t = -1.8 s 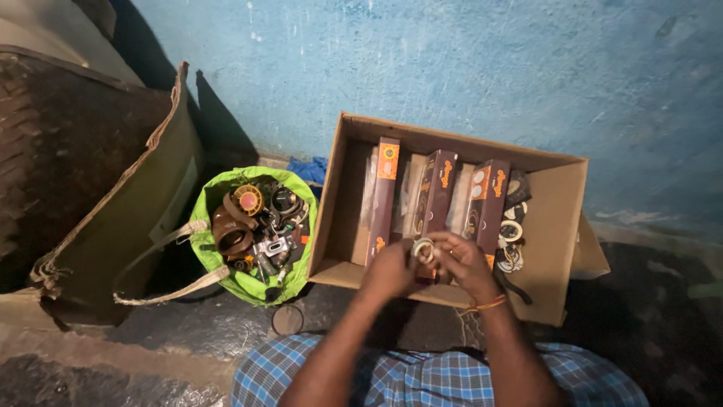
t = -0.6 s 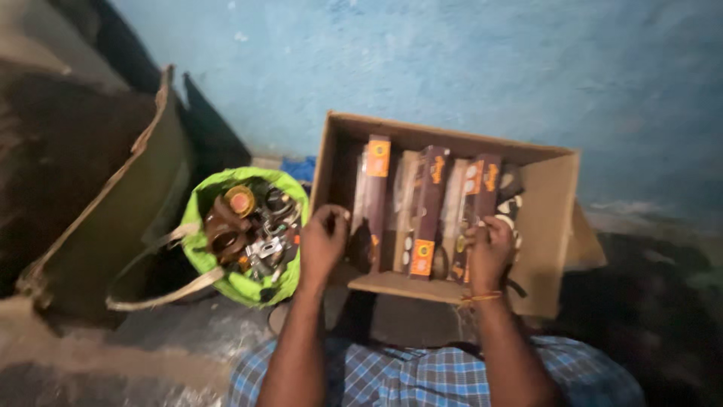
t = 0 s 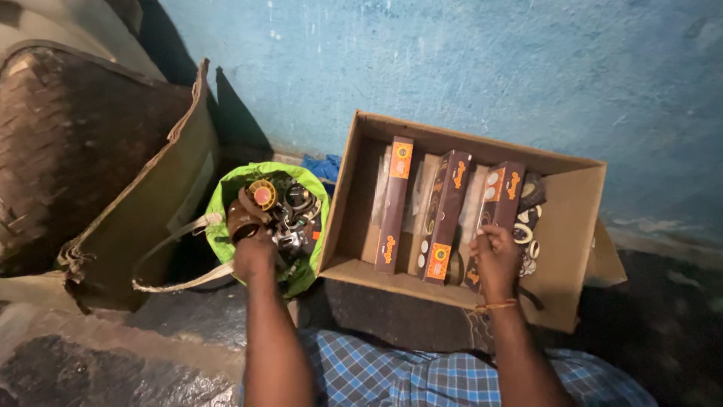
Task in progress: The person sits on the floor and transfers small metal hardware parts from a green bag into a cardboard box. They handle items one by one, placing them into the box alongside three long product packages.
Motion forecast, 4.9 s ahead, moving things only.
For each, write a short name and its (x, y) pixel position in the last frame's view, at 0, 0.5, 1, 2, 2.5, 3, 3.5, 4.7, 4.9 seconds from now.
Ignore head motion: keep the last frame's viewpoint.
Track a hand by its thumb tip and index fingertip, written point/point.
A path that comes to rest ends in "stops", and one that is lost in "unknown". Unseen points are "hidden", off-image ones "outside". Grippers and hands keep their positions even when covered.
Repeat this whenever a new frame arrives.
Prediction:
brown round metal housing: (243, 223) (241, 221) (243, 226) (234, 227) (373, 214) (449, 254) (493, 233) (464, 229) (460, 229)
left hand: (270, 232)/(255, 247) (253, 211)/(249, 230) (261, 217)/(226, 244) (248, 207)/(208, 231) (385, 228)/(363, 201) (455, 273)/(431, 239) (412, 241)/(403, 228) (420, 259)/(416, 249) (422, 262)/(422, 245)
right hand: (479, 235)/(481, 231) (477, 238)/(478, 232) (476, 237)/(477, 233) (480, 238)/(480, 234) (470, 238)/(475, 223) (428, 291)/(438, 226) (467, 248)/(493, 216) (457, 246)/(466, 215) (455, 251)/(463, 218)

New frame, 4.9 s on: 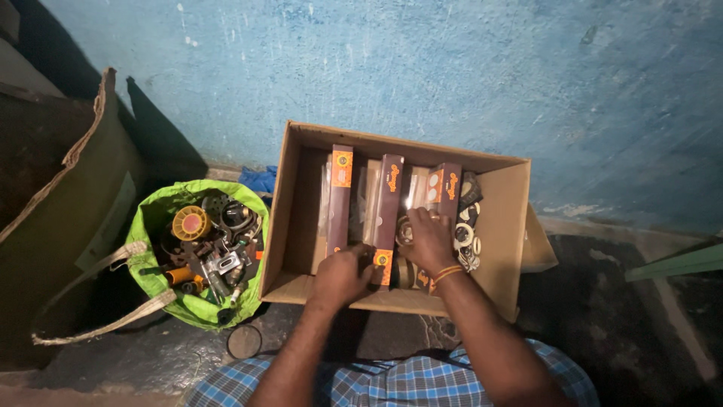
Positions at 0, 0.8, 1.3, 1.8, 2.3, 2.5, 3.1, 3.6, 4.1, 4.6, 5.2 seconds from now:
brown round metal housing: (407, 231) (404, 237) (404, 243) (404, 245) (406, 259) (405, 263) (405, 248) (412, 247) (410, 248) (405, 249) (401, 247)
right hand: (405, 252)/(409, 217) (402, 260)/(408, 219) (398, 266)/(408, 218) (399, 264)/(405, 219) (412, 266)/(408, 246) (409, 275)/(407, 248) (422, 240)/(420, 240) (424, 239)/(416, 235) (410, 277)/(403, 272) (397, 286)/(391, 278) (394, 284)/(393, 280)

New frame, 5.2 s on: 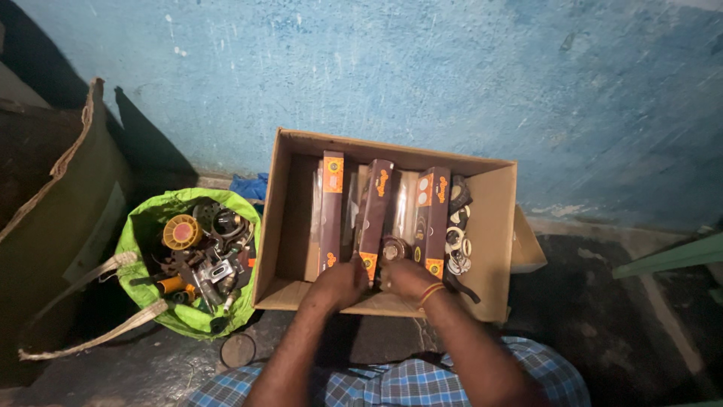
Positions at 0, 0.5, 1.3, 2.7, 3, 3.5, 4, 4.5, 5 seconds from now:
brown round metal housing: (393, 251) (394, 250) (406, 251) (397, 253) (397, 253) (396, 253) (397, 255) (398, 262) (402, 274)
left hand: (363, 270)/(355, 265) (365, 275)/(357, 262) (364, 267)/(358, 268) (386, 259)/(355, 249) (386, 260)/(360, 248) (384, 258)/(358, 247) (386, 258)/(360, 250) (382, 259)/(351, 247) (380, 262)/(348, 244)
right hand: (387, 288)/(386, 284) (385, 280)/(394, 277) (393, 273)/(394, 270) (383, 271)/(382, 273) (382, 273)/(380, 274) (384, 276)/(382, 275) (385, 277)/(384, 274) (417, 247)/(426, 249) (408, 255)/(423, 258)

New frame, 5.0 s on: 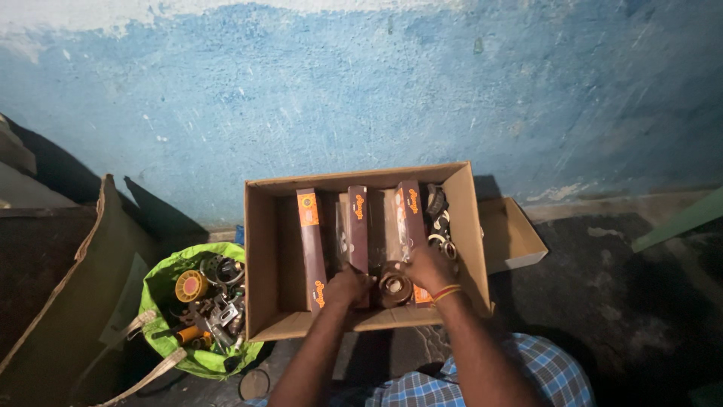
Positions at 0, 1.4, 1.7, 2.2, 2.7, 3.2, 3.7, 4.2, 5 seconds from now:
brown round metal housing: (394, 286) (387, 265) (392, 275) (394, 277) hidden hidden hidden hidden hidden
yellow round plastic spool: (191, 286) (191, 286) (191, 286) (191, 286) (191, 286) (191, 286) (191, 286) (191, 285) (306, 246)
left hand: (374, 279)/(345, 268) (369, 282)/(354, 274) (370, 290)/(352, 269) (377, 281)/(357, 275) (374, 305)/(359, 273) (313, 266)/(307, 270) (206, 315)/(200, 319) (222, 294)/(179, 291) (299, 272)/(292, 253)
right hand: (396, 267)/(413, 267) (400, 263)/(400, 263) (404, 269)/(408, 267) (397, 262)/(405, 262) (370, 275)/(360, 255) (370, 283)/(365, 254) (369, 288)/(361, 255) (372, 289)/(362, 254) (371, 286)/(367, 262)

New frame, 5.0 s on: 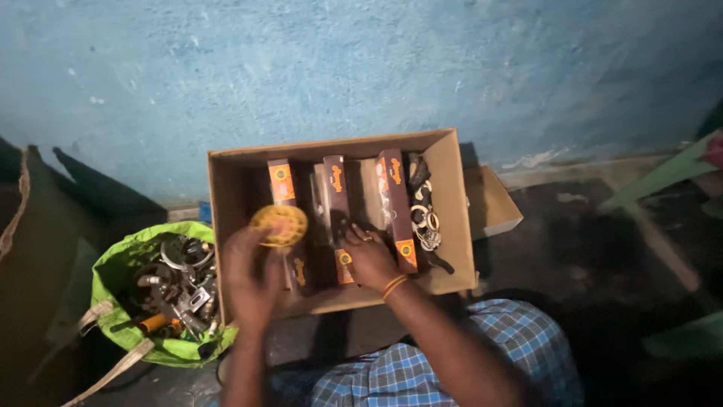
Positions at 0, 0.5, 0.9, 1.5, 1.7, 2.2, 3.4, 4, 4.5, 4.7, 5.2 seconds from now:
yellow round plastic spool: (279, 226) (373, 249) (430, 262) stops
left hand: (273, 255)/(263, 234) (448, 263)/(444, 253) (424, 243)/(427, 230) (189, 304)/(178, 317) (189, 308)/(180, 316) (199, 276)/(191, 272) (282, 255)/(280, 253) (281, 244)/(277, 247) (282, 245)/(276, 247) (286, 243)/(280, 245) (307, 244)/(267, 244)

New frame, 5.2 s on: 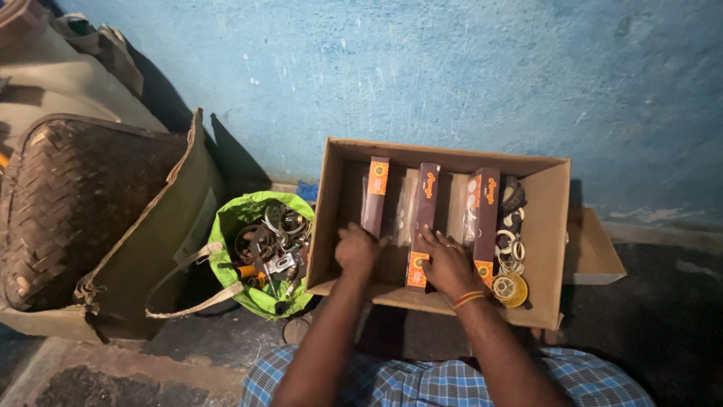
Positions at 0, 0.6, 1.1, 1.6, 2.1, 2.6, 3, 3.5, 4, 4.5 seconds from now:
small silver metal piece: hidden (387, 264) (387, 262) (383, 253) (397, 256) (410, 256) (426, 240) (422, 239) stops
left hand: (387, 238)/(352, 228) (387, 260)/(391, 251) (391, 254)/(382, 250) (392, 254)/(385, 249) (401, 253)/(389, 250) (397, 247)/(392, 246) (308, 217)/(307, 214) (272, 267)/(267, 269) (274, 268)/(267, 270) (290, 273)/(280, 277)
right hand: (422, 262)/(419, 234) (423, 263)/(420, 237) (422, 264)/(419, 236) (417, 249)/(416, 226) (399, 274)/(398, 248) (411, 266)/(412, 250) (427, 243)/(432, 242) (421, 241)/(430, 243) stops

